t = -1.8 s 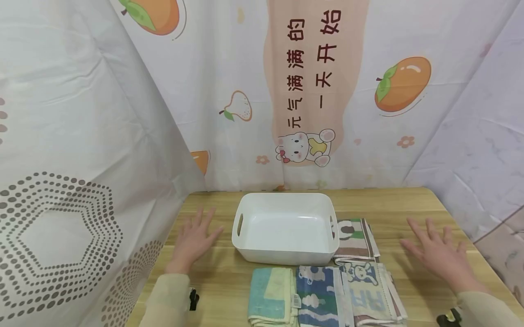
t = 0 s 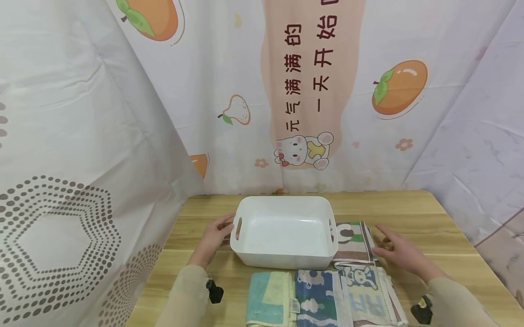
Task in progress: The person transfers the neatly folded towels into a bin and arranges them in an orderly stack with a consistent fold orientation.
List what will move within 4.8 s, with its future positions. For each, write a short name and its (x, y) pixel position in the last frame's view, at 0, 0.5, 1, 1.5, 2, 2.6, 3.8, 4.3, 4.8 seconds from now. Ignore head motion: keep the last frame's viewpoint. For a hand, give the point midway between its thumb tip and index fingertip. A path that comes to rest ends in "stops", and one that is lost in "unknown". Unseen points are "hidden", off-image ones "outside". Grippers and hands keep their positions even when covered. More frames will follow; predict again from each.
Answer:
right hand: (375, 239) (374, 238) (373, 237) (371, 238) (369, 240) (369, 242) (370, 246) (369, 249) (371, 244)

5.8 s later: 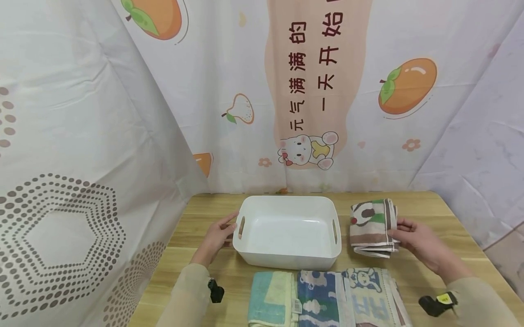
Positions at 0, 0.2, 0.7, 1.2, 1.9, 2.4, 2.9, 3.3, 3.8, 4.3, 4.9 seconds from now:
brown and green patterned towel: (373, 226) (371, 222) (364, 216) (356, 215) (343, 216) (336, 217) (329, 220) (321, 220) (315, 219) (312, 218) (309, 218)
left hand: (234, 220) (234, 220) (234, 220) (236, 210) (280, 208) (298, 211) (305, 212) (303, 212) (301, 214) (298, 211) (295, 210)
right hand: (388, 230) (389, 226) (382, 220) (375, 219) (362, 220) (355, 221) (349, 225) (342, 224) (344, 219) (334, 216) (328, 214)

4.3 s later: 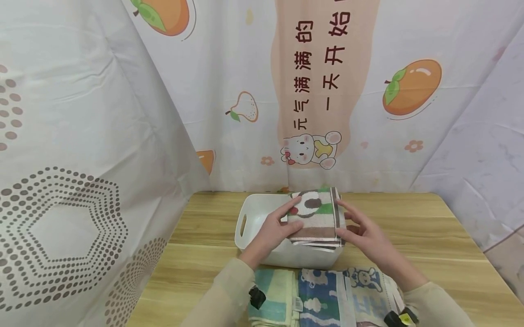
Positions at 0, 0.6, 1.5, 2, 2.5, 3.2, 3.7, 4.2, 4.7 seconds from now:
brown and green patterned towel: (315, 217) (312, 217) (300, 213) (295, 216) (290, 223) (289, 225) (289, 228) stops
left hand: (301, 210) (298, 209) (290, 204) (287, 207) (283, 214) (279, 218) (280, 220) (279, 222) (277, 225)
right hand: (337, 215) (331, 213) (313, 206) (307, 207) (302, 214) (298, 217) (297, 220) (295, 223) (297, 227)

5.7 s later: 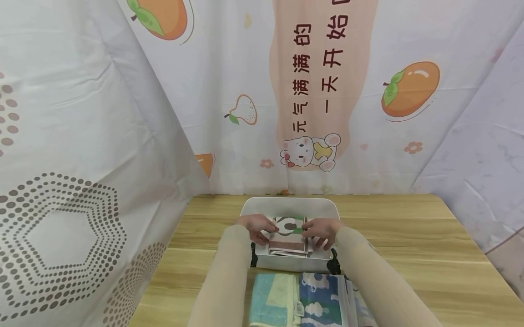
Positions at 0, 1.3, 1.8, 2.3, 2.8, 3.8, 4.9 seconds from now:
left hand: (276, 232) (258, 204) (241, 200) (235, 209) (239, 215) stops
right hand: (302, 234) (312, 224) (326, 219) (336, 216) (338, 216) (353, 229) (376, 261)

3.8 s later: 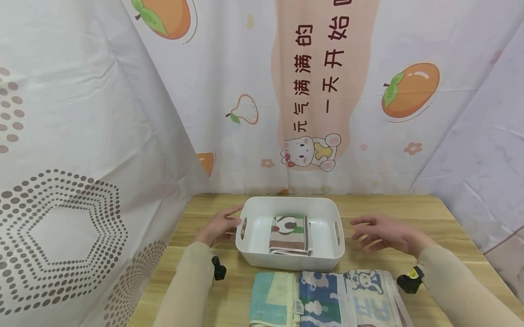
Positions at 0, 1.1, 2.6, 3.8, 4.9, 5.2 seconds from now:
right hand: (353, 228) (376, 261) (382, 279) (384, 285) (391, 287) (391, 282)

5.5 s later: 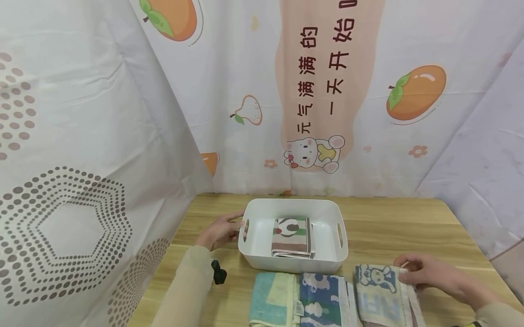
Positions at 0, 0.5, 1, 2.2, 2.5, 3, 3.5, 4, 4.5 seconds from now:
cream towel with blue bear and letters: (386, 296) (394, 286) (389, 280) (354, 262) (350, 259) (343, 258) (339, 258) (330, 251) (320, 241)
left hand: (243, 219) (244, 218) (242, 210) (297, 230) (306, 238) (315, 246) (317, 244) (314, 238) (306, 229)
right hand: (400, 275) (411, 267) (408, 260) (374, 244) (369, 242) (361, 240) (357, 237) (348, 230) (341, 224)

